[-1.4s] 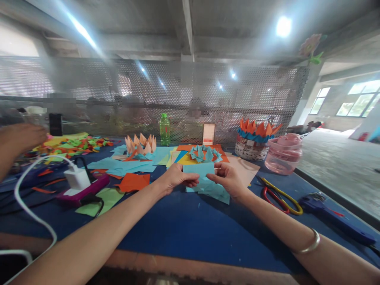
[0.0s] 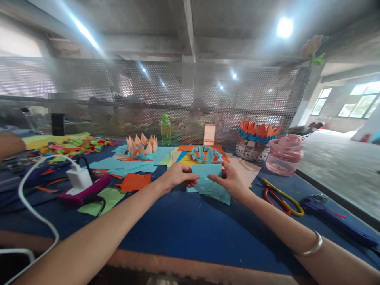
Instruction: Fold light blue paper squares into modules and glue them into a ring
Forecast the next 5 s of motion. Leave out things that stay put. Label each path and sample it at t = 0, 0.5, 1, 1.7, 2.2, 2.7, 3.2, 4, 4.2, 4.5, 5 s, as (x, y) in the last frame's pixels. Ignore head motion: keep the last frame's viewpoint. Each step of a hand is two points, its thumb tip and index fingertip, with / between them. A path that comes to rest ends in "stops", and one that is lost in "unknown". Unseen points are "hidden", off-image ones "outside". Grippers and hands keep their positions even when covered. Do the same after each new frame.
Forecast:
light blue paper square: (206, 174) (207, 175) (204, 174) (206, 174) (198, 172) (203, 176) (206, 175) (205, 176) stops
left hand: (203, 177)/(196, 181) (204, 178)/(198, 182) (205, 178)/(199, 183) (203, 174)/(200, 172) (201, 177)/(197, 174) (206, 184)/(205, 178) (200, 178)/(193, 180) (200, 170)/(201, 171) (200, 168)/(199, 171) (199, 170)/(198, 172) (200, 179)/(200, 173)
right hand: (209, 175)/(212, 165) (209, 176)/(212, 166) (207, 177)/(210, 166) (209, 176)/(212, 166) (210, 174)/(213, 165) (203, 183)/(206, 169) (211, 177)/(214, 165) stops

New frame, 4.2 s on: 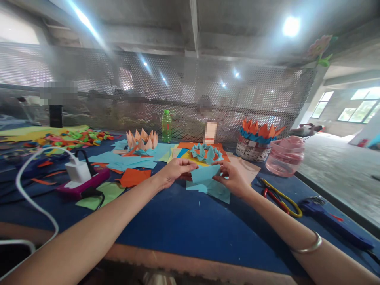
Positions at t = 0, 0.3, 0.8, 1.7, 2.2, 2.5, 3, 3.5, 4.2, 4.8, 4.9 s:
light blue paper square: (205, 174) (205, 175) (204, 175) (202, 181) (202, 183) stops
left hand: (200, 166)/(200, 168) (200, 168)/(199, 170) (200, 177)/(200, 171) (194, 183)/(202, 183) (184, 187)/(196, 196) (186, 185)/(201, 190) (185, 187)/(198, 194) (189, 185)/(204, 189) (188, 186)/(202, 191) stops
right hand: (213, 177)/(212, 166) (213, 177)/(212, 166) (212, 177)/(211, 165) (211, 191)/(206, 192) (205, 189)/(207, 189) (205, 188)/(208, 191) (204, 185)/(208, 188) stops

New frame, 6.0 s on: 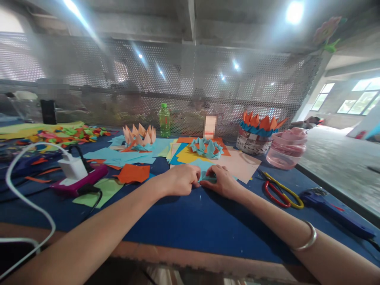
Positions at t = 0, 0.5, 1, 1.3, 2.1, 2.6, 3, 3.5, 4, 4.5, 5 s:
light blue paper square: (205, 179) (203, 179) (201, 176) (201, 175) (199, 181) stops
left hand: (194, 185)/(195, 191) (189, 180)/(198, 186) (193, 177)/(199, 173) (191, 179)/(199, 180) (199, 184)/(197, 185) (198, 184)/(200, 186) (198, 184)/(198, 184) (196, 184)/(197, 183) (196, 183)/(188, 181) (196, 186)/(189, 183) (192, 179)/(184, 180)
right hand: (202, 183)/(208, 177) (212, 181)/(209, 177) (213, 181)/(208, 178) (212, 182)/(205, 185) (214, 189)/(199, 195) (216, 190)/(201, 198) (217, 190)/(201, 197) (214, 192)/(197, 196) stops

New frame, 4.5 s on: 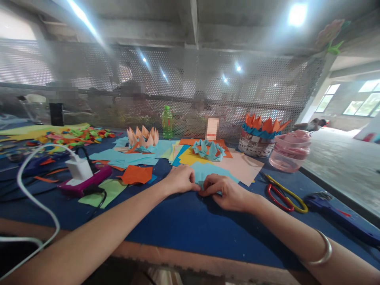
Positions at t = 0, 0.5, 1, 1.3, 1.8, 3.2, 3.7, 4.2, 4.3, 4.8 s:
light blue paper square: (200, 184) (199, 185) (200, 179) (204, 174) (206, 175) (210, 180) stops
left hand: (198, 187)/(191, 184) (194, 181)/(186, 181) (194, 181)/(187, 179) (210, 175)/(205, 170) (194, 175)/(202, 180) (204, 177)/(201, 180) (204, 176)/(201, 179) (204, 177)/(201, 180) (205, 177)/(201, 180) (200, 180)/(202, 186)
right hand: (216, 194)/(199, 198) (215, 193)/(199, 196) (207, 171)/(203, 167) (214, 169)/(207, 170) (216, 180)/(208, 171) (226, 183)/(211, 185) (228, 184)/(213, 188) (226, 182)/(207, 184) (226, 183)/(207, 186) (226, 184)/(208, 188)

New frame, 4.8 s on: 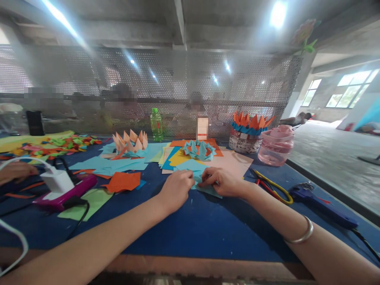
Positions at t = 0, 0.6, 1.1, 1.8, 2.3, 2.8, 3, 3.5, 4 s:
left hand: (189, 183)/(193, 188) (188, 192)/(188, 195) (189, 191)/(189, 194) (187, 191)/(186, 195) (189, 190)/(195, 190) unknown
right hand: (215, 184)/(198, 190) (215, 184)/(197, 190) (215, 184)/(198, 189) (217, 175)/(204, 170) (207, 178)/(206, 180) (204, 185)/(203, 185) (204, 182)/(206, 182) (202, 180)/(207, 182) (202, 180)/(207, 183)

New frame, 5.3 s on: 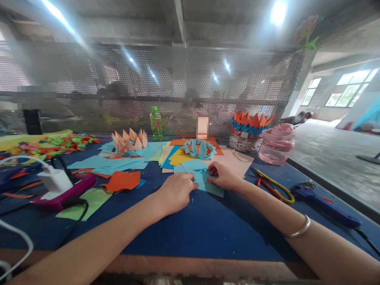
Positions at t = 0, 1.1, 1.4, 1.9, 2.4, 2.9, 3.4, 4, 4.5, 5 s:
light blue paper square: (202, 178) (199, 178) (199, 176) (200, 177) (200, 176) (197, 175) stops
right hand: (208, 180)/(208, 172) (212, 179)/(201, 182) (214, 182)/(199, 185) (216, 184)/(197, 188) (214, 181)/(195, 183) (210, 184)/(194, 188) (209, 185)/(194, 189) (211, 185)/(193, 189) (208, 186)/(194, 190) (208, 187)/(195, 193)

